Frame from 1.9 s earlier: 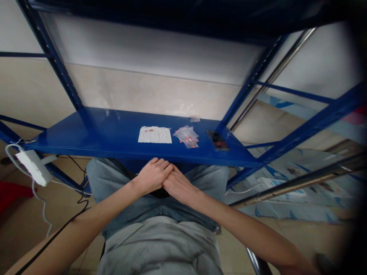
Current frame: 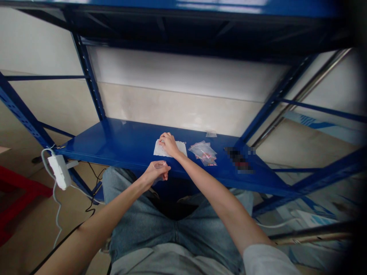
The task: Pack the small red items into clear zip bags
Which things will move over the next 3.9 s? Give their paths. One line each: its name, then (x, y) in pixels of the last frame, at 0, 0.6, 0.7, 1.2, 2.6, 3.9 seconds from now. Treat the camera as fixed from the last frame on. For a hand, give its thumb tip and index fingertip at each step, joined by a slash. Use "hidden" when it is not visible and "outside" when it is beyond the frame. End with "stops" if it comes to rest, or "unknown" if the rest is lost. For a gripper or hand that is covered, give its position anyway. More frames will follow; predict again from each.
right hand: (160, 142)/(159, 143) (159, 163)/(158, 164) (160, 156)/(158, 157) (161, 141)/(162, 142) (163, 147)/(163, 148) (158, 149)/(158, 149)

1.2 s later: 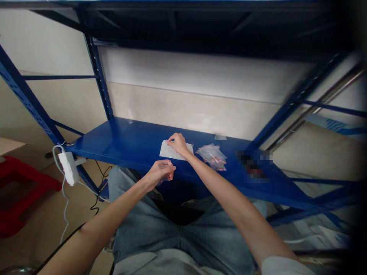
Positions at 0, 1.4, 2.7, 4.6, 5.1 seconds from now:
right hand: (167, 142)/(167, 142) (169, 148)/(169, 149) (164, 151)/(164, 150) (174, 142)/(174, 142) (165, 155)/(165, 155)

